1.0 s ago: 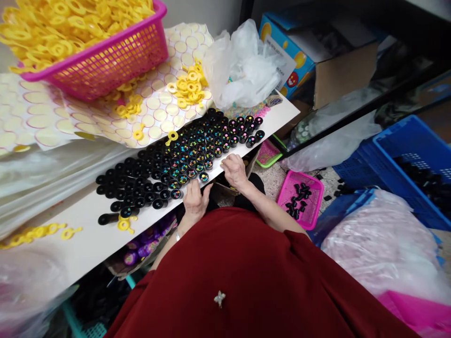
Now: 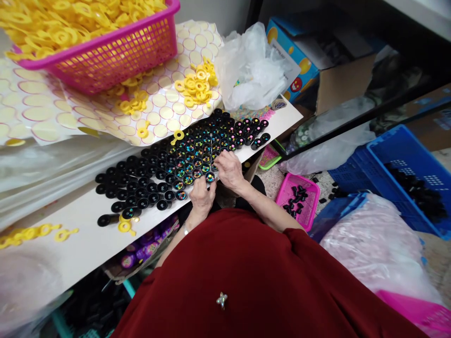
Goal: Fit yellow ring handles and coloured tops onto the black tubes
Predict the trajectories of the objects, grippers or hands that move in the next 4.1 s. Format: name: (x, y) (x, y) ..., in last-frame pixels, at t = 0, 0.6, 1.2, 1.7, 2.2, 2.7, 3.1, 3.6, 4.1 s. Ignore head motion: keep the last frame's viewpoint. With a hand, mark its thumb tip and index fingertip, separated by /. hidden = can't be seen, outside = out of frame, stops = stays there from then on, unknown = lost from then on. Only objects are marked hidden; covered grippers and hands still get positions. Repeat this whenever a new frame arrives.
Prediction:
right hand: (214, 161)/(211, 165) (214, 162)/(212, 166) (212, 164)/(212, 169) (276, 121)/(271, 120) (264, 117)/(261, 116) (275, 126)/(272, 120) (275, 122)/(271, 126) (275, 123)/(272, 125) (218, 151)/(218, 156)

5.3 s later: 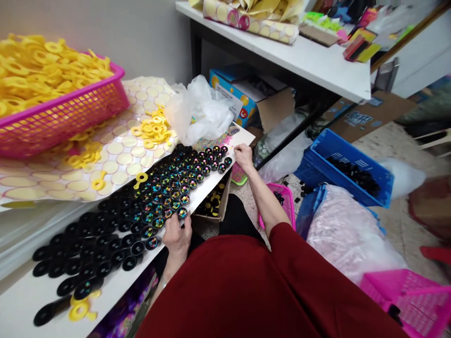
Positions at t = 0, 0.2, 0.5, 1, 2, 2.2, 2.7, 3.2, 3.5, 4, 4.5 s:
right hand: (235, 150)/(232, 151) (231, 153)/(228, 153) (230, 152)/(228, 154) (232, 152)/(230, 152) (182, 179)/(186, 183) (182, 180)/(185, 183) (185, 174)/(187, 177) (237, 145)/(234, 144) (233, 145)/(231, 147) (233, 153)/(231, 153) (235, 154)/(232, 154)

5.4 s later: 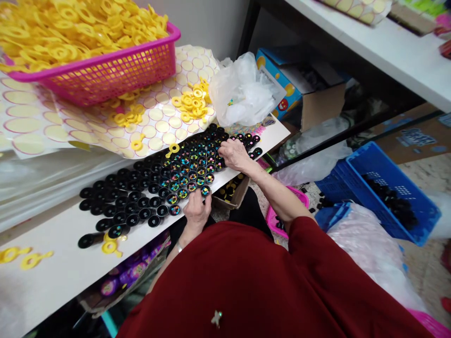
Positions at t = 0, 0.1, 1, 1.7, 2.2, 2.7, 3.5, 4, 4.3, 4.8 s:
right hand: (221, 152)/(221, 156) (221, 153)/(220, 157) (249, 128)/(245, 131) (261, 138)/(259, 140) (263, 148)/(262, 147) (265, 140)/(261, 141) (219, 144)/(219, 148) (220, 144)/(219, 146) (267, 124)/(262, 126) (260, 131)/(258, 132)

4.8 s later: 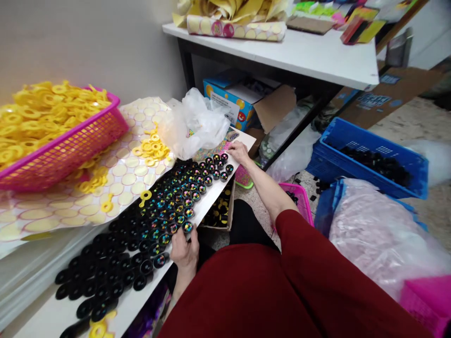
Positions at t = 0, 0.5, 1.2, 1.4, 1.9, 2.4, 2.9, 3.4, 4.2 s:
right hand: (228, 149)/(227, 150) (229, 150)/(227, 153) (227, 151)/(227, 153) (233, 149)/(229, 151) (231, 153)/(230, 156) (232, 154)/(231, 155) (190, 171)/(189, 174) stops

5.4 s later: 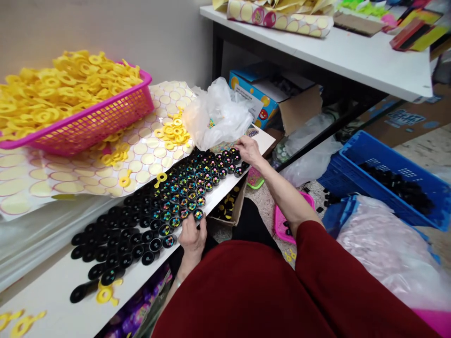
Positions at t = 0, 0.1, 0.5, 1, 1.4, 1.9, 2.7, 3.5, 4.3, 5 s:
right hand: (236, 146)/(233, 147) (226, 149)/(224, 151) (212, 153)/(210, 156) unknown

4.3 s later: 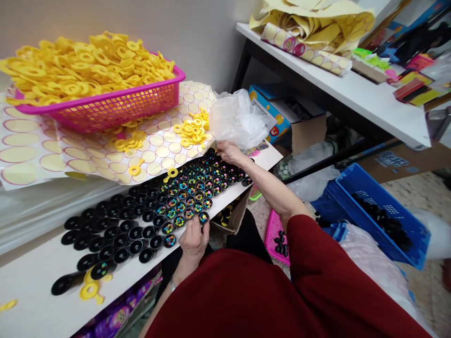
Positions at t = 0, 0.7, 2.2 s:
right hand: (219, 153)/(218, 156) (223, 152)/(221, 152) (255, 156)/(252, 157)

